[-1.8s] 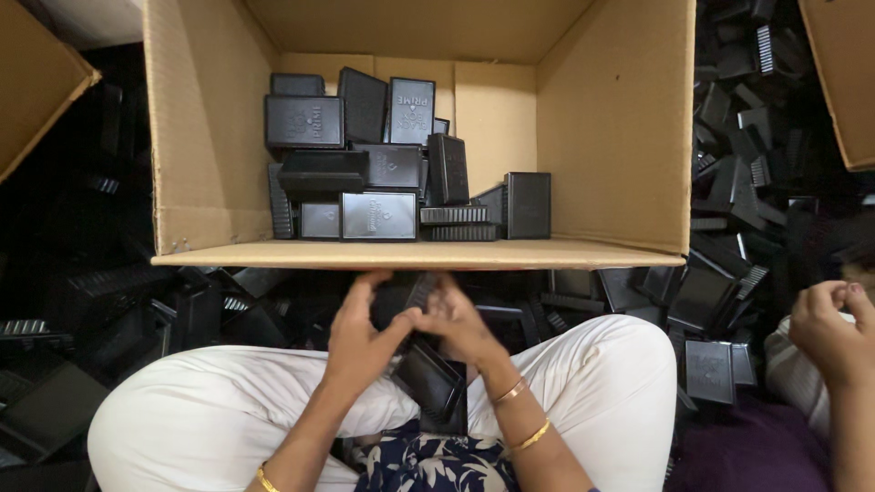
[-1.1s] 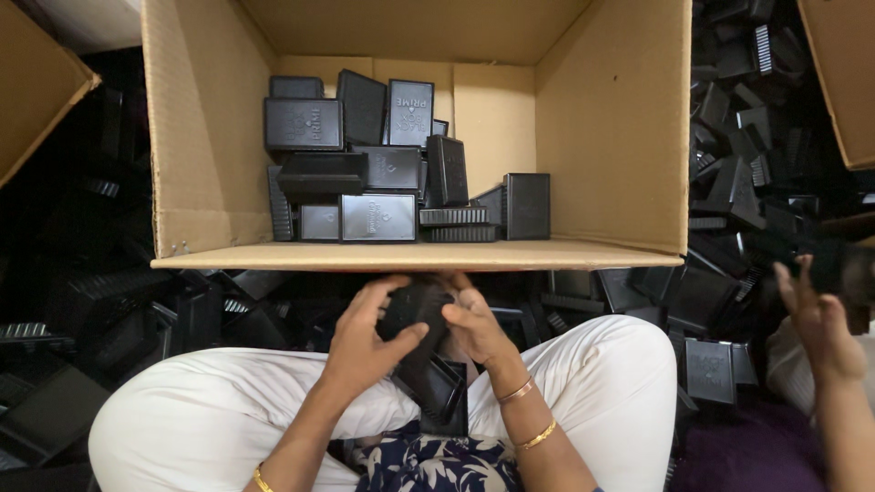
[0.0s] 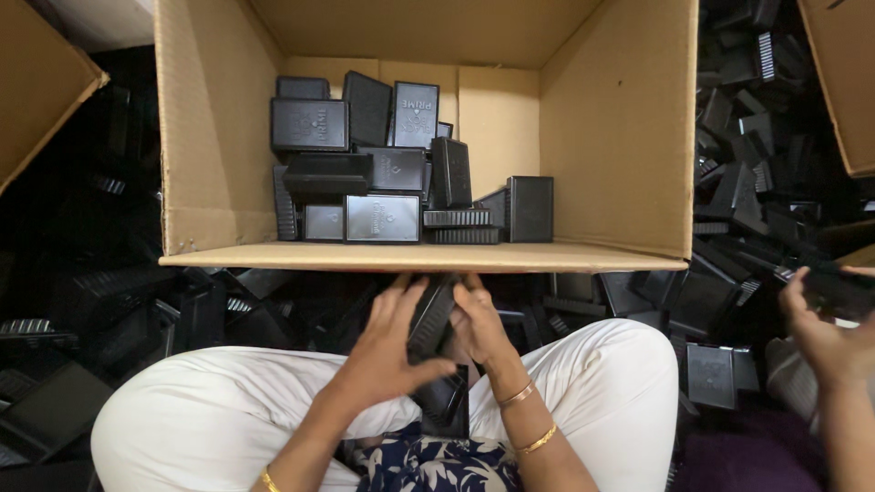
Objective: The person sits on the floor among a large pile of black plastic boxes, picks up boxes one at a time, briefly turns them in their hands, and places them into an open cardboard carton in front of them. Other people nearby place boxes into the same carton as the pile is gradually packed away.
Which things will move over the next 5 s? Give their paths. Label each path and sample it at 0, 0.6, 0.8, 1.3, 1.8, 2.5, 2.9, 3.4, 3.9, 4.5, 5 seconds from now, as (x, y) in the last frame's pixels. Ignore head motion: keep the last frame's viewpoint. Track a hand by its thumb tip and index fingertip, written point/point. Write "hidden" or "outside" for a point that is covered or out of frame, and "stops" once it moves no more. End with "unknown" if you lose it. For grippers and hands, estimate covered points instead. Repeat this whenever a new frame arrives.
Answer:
open cardboard carton: (427, 139) (427, 139) (427, 139) (427, 139) (427, 139) (427, 139) (421, 131) (433, 43) (428, 69) (491, 51) (491, 51)
black plastic box: (432, 320) (429, 307) (458, 319) outside stops
black plastic box: (437, 392) (437, 392) (437, 392) (430, 359) (425, 335) (407, 312) (415, 297) (425, 160) (401, 202) (377, 286) (372, 287)
left hand: (446, 361)/(419, 282) (413, 319)/(400, 295) (432, 351)/(425, 308) (430, 368)/(437, 355) (413, 305)/(403, 290) (420, 323)/(382, 279) (431, 291)/(385, 274) (446, 170)/(403, 146) (418, 209)/(381, 176) (386, 283)/(356, 232) (391, 287)/(348, 232)
right hand: (460, 291)/(453, 265) (461, 292)/(454, 269) (471, 294)/(453, 270) (428, 349)/(428, 327) (456, 338)/(445, 333) (465, 312)/(470, 280) (468, 287)/(499, 256) (557, 127)/(558, 121) (522, 294)/(541, 250) (517, 237)/(537, 218) (510, 233)/(535, 225)

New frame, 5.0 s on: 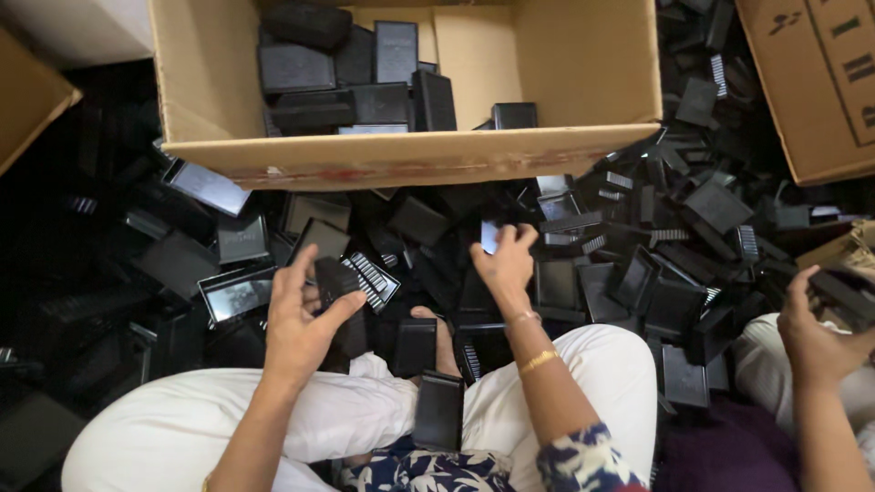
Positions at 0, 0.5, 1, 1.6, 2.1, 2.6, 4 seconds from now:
black plastic box: (339, 301) (336, 289) (403, 325) (431, 318) (419, 310) (365, 45) (429, 119)
left hand: (358, 301)/(315, 250) (358, 302)/(313, 250) (421, 354)/(401, 288) (436, 368)/(419, 298) (397, 322)/(388, 292) (371, 228)/(351, 186) (423, 247)/(381, 236)
right hand: (475, 245)/(498, 237) (501, 265)/(522, 240) (428, 353)/(434, 274) (467, 287)/(442, 275) (444, 307)/(436, 293) (432, 306)/(440, 288) (523, 268)/(532, 252)

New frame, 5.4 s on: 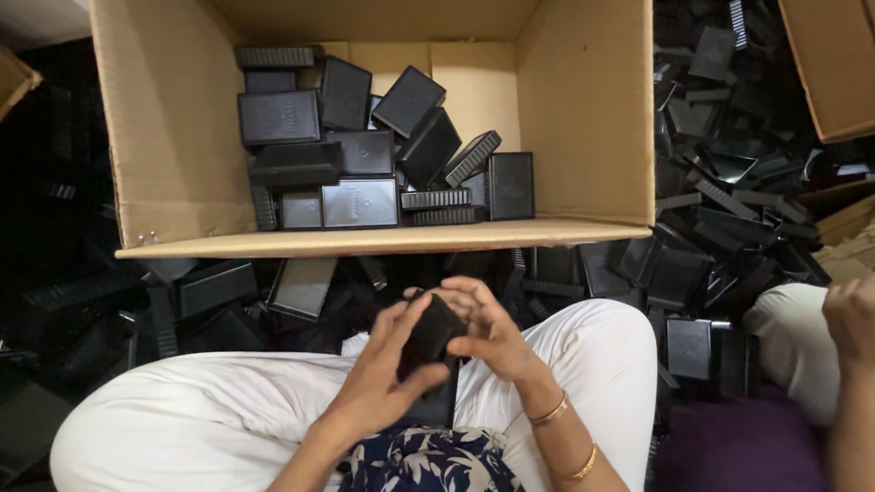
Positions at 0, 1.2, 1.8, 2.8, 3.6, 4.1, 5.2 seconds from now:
open cardboard carton: (380, 126) (380, 126) (453, 89) (389, 126) stops
black plastic box: (431, 335) (443, 346) (526, 118) stops
black plastic box: hidden hidden hidden (182, 260) (165, 292) (445, 395) (498, 279)
left hand: (444, 375)/(425, 302) (400, 370)/(404, 322) (214, 303)/(159, 278) (173, 245)/(137, 246) (176, 290)/(147, 296) (465, 452)/(417, 401) (373, 408)/(336, 363)
right hand: (445, 352)/(440, 285) (454, 341)/(453, 308) (514, 175)/(549, 169) (399, 276)/(386, 261) (399, 317)/(412, 251) (490, 426)/(447, 332) (505, 314)/(509, 280)

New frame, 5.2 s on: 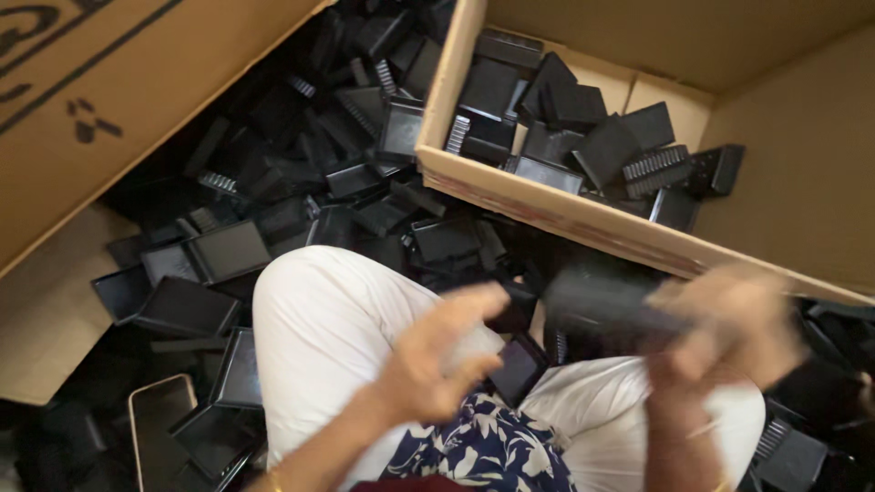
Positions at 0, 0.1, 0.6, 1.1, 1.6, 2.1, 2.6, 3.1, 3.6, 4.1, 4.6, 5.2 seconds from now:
black plastic box: (608, 307) (736, 163) (667, 128) stops
black plastic box: hidden hidden hidden hidden (299, 138) (366, 283) (424, 373) (435, 378) (452, 368) (512, 136) (539, 125) (539, 125)
left hand: (490, 360)/(486, 309) (400, 287)/(387, 244) (232, 235)/(233, 226) (312, 227)/(307, 194) (303, 159)/(290, 145) (376, 293)/(384, 248) (432, 408)/(450, 349) (445, 418)/(464, 365) (460, 398)/(464, 346) (509, 185)/(539, 145) (541, 342)/(573, 338) (431, 267)/(452, 257)
right hand: (645, 336)/(647, 310) (700, 267)/(721, 233) (472, 312)/(475, 293) (500, 335)/(522, 299) (528, 398)/(542, 376) (519, 361)/(533, 320) (459, 422)/(475, 330) (478, 437)/(502, 333) (505, 395)/(517, 325) (596, 386)/(648, 351) outside (758, 384)/(765, 375)

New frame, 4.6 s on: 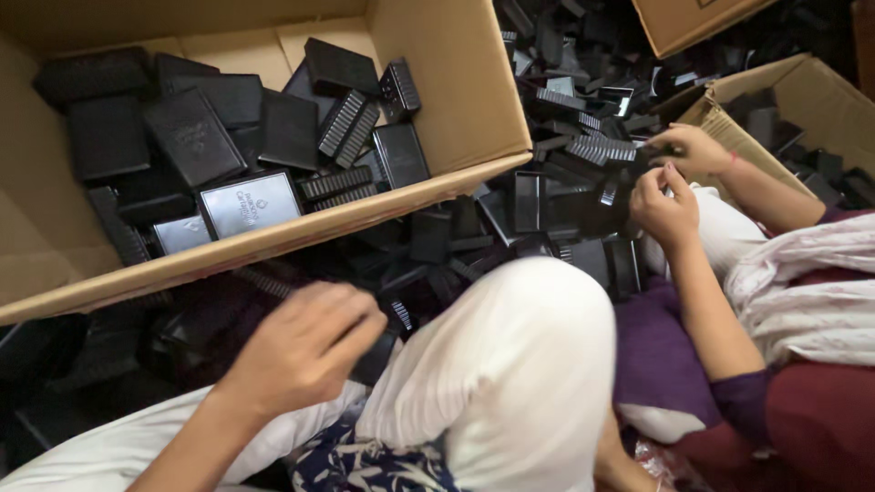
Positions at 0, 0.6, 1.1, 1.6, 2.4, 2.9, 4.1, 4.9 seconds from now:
black plastic box: hidden hidden hidden hidden hidden (535, 172) (411, 337) (430, 331)
left hand: (352, 341)/(372, 318) (194, 356)/(210, 330) (185, 328)/(189, 303) (310, 332)/(321, 306) (417, 267)/(419, 234) (448, 227)/(439, 189) (409, 391)/(417, 325) (391, 357)/(384, 316)
right hand: (662, 172)/(667, 181) (545, 221)/(544, 211) (459, 167)/(445, 144) (701, 150)/(636, 124) (495, 169)/(497, 139) (505, 211)/(538, 172) (431, 404)/(433, 273) (444, 351)/(438, 299)

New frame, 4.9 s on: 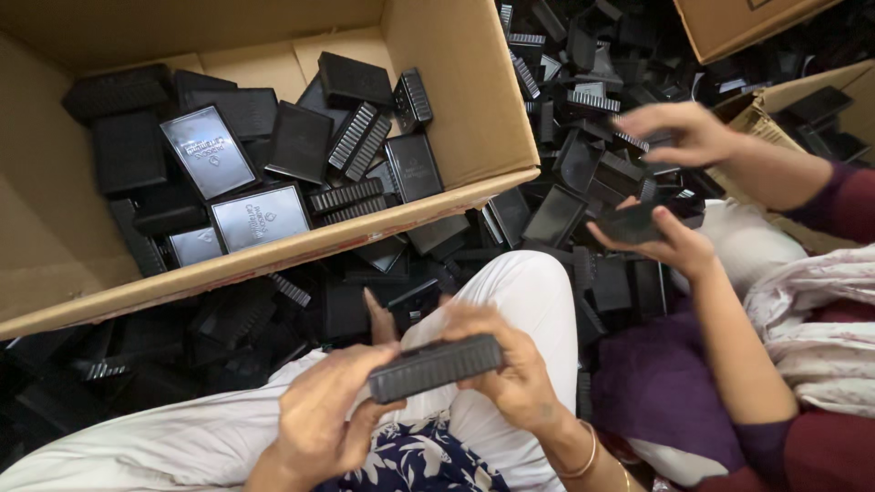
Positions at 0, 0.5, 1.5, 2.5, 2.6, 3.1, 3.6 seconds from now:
black plastic box: (435, 368) (169, 24) (214, 204) stops
black plastic box: (506, 216) (505, 207) (488, 301) (368, 148) (194, 13) (240, 68) (240, 68)
black plastic box half: hidden hidden hidden hidden hidden (517, 284) (291, 337)
left hand: (394, 390)/(388, 348) (339, 312)/(345, 271) (481, 366)/(471, 292) (294, 210)/(311, 156) (299, 176)/(250, 112) (440, 385)/(417, 307) (327, 351)/(280, 303)
right hand: (449, 388)/(447, 330) (488, 217)/(510, 178) (508, 329)/(518, 257) (530, 241)/(567, 184) (535, 209)/(575, 166) (508, 303)/(537, 260) (418, 249)/(414, 227)

